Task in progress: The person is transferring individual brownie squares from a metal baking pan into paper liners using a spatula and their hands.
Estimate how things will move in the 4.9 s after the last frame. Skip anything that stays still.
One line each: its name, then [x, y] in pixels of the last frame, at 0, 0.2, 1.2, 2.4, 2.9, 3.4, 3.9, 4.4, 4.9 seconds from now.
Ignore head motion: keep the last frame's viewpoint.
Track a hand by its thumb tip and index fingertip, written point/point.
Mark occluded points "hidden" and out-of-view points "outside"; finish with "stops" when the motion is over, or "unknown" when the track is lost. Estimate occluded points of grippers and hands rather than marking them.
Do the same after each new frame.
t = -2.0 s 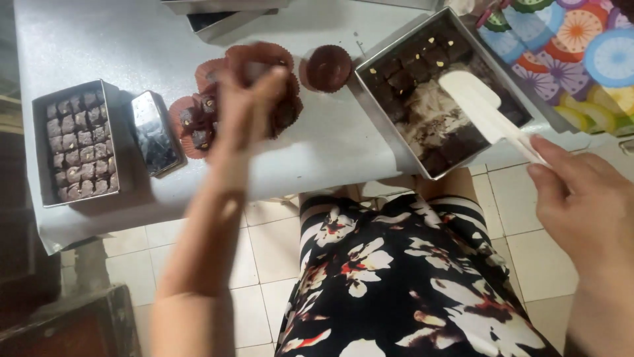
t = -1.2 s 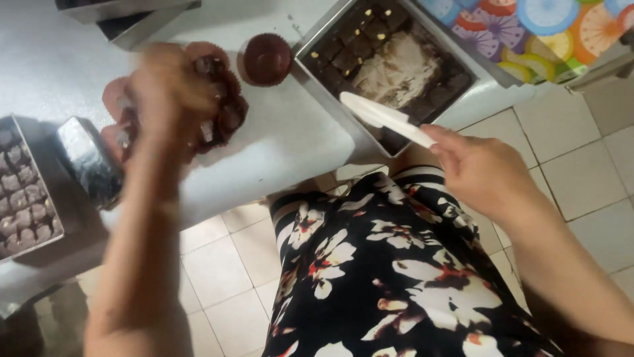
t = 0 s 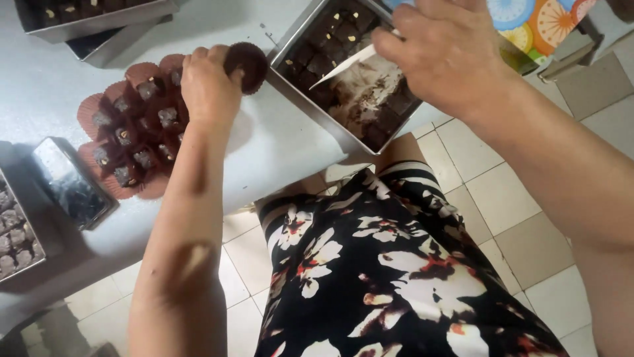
white plastic spatula: [352, 62] [338, 69] [362, 46] [382, 67] [358, 82] [435, 45] [458, 35] [395, 26] [389, 22]
brown paper liner: [245, 66] [246, 67] [313, 159] [322, 70] [296, 99] [59, 118] [89, 128] [78, 129] [78, 129]
brownie square: hidden hidden hidden [338, 74] [299, 100] [59, 128] [87, 129] [85, 130] [83, 132]
left hand: [237, 72]/[223, 52] [222, 73]/[221, 55] [299, 137]/[303, 135] [300, 82]/[290, 87] [327, 97]/[293, 77] [68, 122]/[55, 113] [86, 116]/[85, 117] [147, 88]/[141, 73] [293, 87]/[283, 50]
right hand: [429, 38]/[400, 45] [390, 36]/[377, 41] [394, 30]/[404, 30] [412, 64]/[423, 60] [387, 76]/[405, 60] [489, 71]/[489, 47] [489, 82]/[492, 67] [431, 81]/[420, 34] [440, 70]/[415, 32]

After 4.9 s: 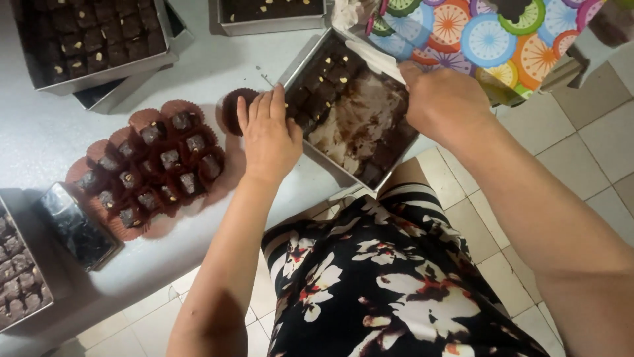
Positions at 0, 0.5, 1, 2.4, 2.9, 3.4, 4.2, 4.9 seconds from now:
white plastic spatula: [378, 60] [383, 73] [347, 71] hidden hidden [386, 60] [389, 81] [390, 87]
square metal baking pan: [352, 109] [354, 122] [353, 121] [352, 122] [352, 121] [352, 123] stops
brown paper liner: hidden hidden [249, 108] [334, 123] [338, 117] [338, 123] [364, 135] [348, 136]
left hand: [290, 122]/[278, 88] [287, 134]/[279, 98] [233, 111]/[225, 87] [318, 105]/[321, 100] [317, 112]/[316, 102] [321, 112]/[322, 106] [347, 122]/[351, 113] [342, 116]/[349, 112]
right hand: [430, 104]/[405, 67] [431, 97]/[412, 76] [401, 82]/[395, 96] [388, 83]/[375, 73] unknown

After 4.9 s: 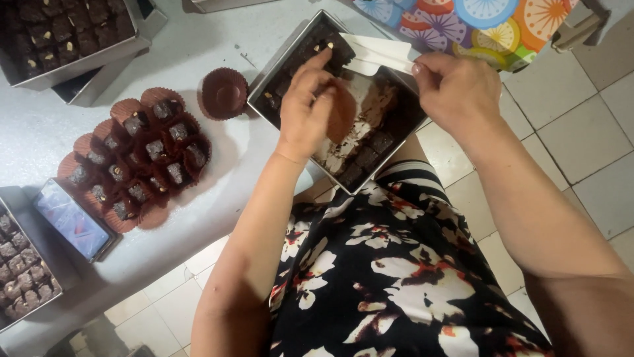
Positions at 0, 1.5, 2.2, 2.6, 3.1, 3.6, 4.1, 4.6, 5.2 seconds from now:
white plastic spatula: [381, 55] [383, 55] [384, 57] [384, 59] [389, 44] [362, 71] [383, 47] [402, 55] [392, 66]
brown paper liner: [337, 112] [292, 69] [305, 74] [306, 78] [309, 64] [303, 70] [178, 67] [135, 65] [157, 79]
brownie square: [335, 51] [341, 43] [341, 45] [347, 40] [349, 33] [309, 73] [188, 78] [134, 68] [158, 83]
left hand: [329, 91]/[337, 86] [289, 51]/[298, 36] [306, 66]/[300, 45] [305, 61]/[297, 44] [288, 67]/[281, 70] [321, 66]/[288, 65] [178, 64]/[171, 56] [122, 56]/[123, 46] [152, 71]/[150, 68]
right hand: [421, 68]/[415, 64] [416, 68]/[414, 64] [419, 70]/[415, 66] [416, 73]/[411, 71] [431, 63]/[424, 58] [410, 79]/[406, 78] [442, 58]/[438, 47] [455, 70]/[453, 61] [439, 98]/[444, 88]

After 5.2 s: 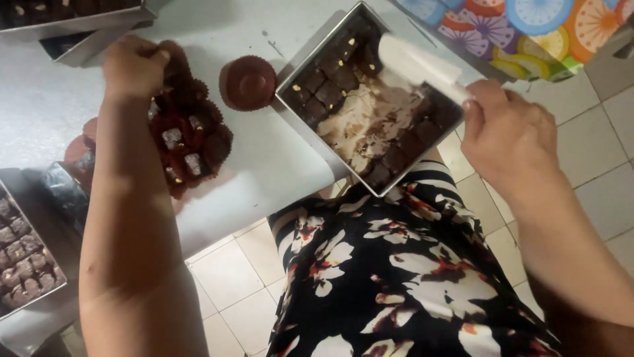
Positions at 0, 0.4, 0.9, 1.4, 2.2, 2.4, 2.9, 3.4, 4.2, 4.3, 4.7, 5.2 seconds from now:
white plastic spatula: [424, 67] [416, 60] [413, 79] [409, 81] [344, 102] [380, 66] [371, 108] [381, 83] [364, 59] [365, 60] [369, 57] [373, 55]
brown paper liner: hidden hidden hidden [245, 75] [290, 96] [281, 97] [99, 102] [96, 68] hidden hidden hidden [121, 86]
brownie square: hidden [372, 60] [372, 66] [366, 68] [301, 100] [281, 101] [102, 109] [97, 75] hidden hidden hidden [129, 90]
left hand: [164, 53]/[161, 51] [307, 78]/[326, 71] [262, 72]/[250, 91] [214, 75]/[215, 70] [311, 104]/[276, 93] [291, 105]/[257, 87] [144, 120]/[85, 88] [111, 91]/[84, 65] [150, 96]/[166, 72] [150, 100]/[164, 75] [149, 87]/[158, 72] [225, 83]/[213, 74]
right hand: [472, 104]/[475, 94] [460, 92]/[462, 101] [456, 102]/[440, 103] [455, 107]/[445, 104] [394, 122]/[385, 109] [434, 98]/[434, 93] [401, 145]/[413, 147] [429, 124]/[440, 128] [444, 53]/[415, 45] [438, 46]/[411, 39] unknown

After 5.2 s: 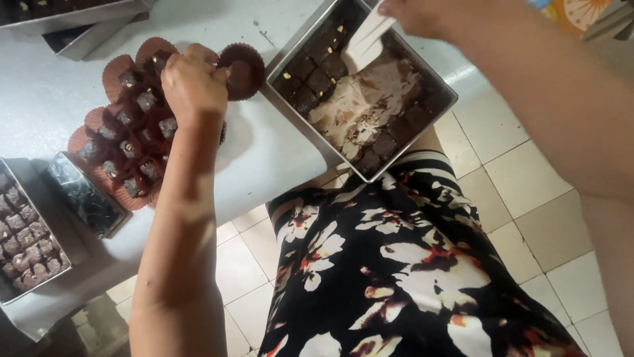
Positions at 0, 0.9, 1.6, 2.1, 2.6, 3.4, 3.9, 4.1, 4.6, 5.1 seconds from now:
white plastic spatula: [368, 40] [390, 39] [356, 37] [323, 74] [311, 91] [301, 69] [364, 47] [353, 62] [359, 69] [373, 47]
brown paper liner: [240, 70] [286, 71] [247, 80] [68, 107] [92, 90] [100, 88] stops
brownie square: [336, 65] [345, 48] [249, 83] [72, 110] [96, 91] [106, 92] stops
brown paper liner: hidden hidden hidden hidden hidden hidden [232, 70] [229, 84] [331, 140] [291, 76]
brownie square: hidden hidden hidden hidden hidden [317, 85] [317, 85] [321, 84] [318, 88] [325, 54]
left hand: [223, 72]/[211, 64] [278, 88]/[260, 62] [277, 78]/[248, 63] [114, 115]/[63, 102] [106, 98]/[90, 84] [220, 71]/[206, 55] [206, 76]/[205, 66] [205, 81]/[205, 71] [311, 119]/[320, 97] [275, 88]/[267, 85]
right hand: [381, 3]/[387, 1] [419, 25]/[434, 30] [397, 15]/[433, 17] [347, 63]/[380, 82] [328, 90]/[367, 105] [331, 61]/[343, 56] [389, 38]/[382, 32] [360, 56]/[385, 40] [367, 65]/[390, 58] [390, 44]/[414, 36]

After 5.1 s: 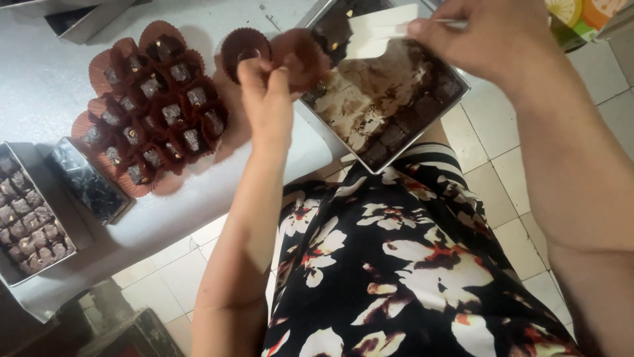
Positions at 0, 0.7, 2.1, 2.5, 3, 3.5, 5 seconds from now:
white plastic spatula: [384, 32] [364, 26] [320, 59] [315, 47] [321, 45] [325, 43] [305, 75]
brown paper liner: [298, 60] [246, 82] [77, 89] [83, 87] stops
brownie square: [334, 38] [252, 80] hidden [91, 90] stops
brown paper liner: hidden hidden hidden [250, 57] [241, 61] [305, 146] [252, 114]
brownie square: hidden hidden hidden [313, 76] [313, 76] [312, 77] [226, 123]
left hand: [281, 74]/[273, 70] [266, 77]/[232, 61] [122, 63]/[119, 52] [236, 60]/[222, 42] [208, 51]/[212, 47] [298, 123]/[298, 115] [257, 108]/[245, 95]
right hand: [403, 28]/[428, 21] [397, 18]/[445, 4] [341, 48]/[379, 45] [372, 16]/[362, 20] unknown

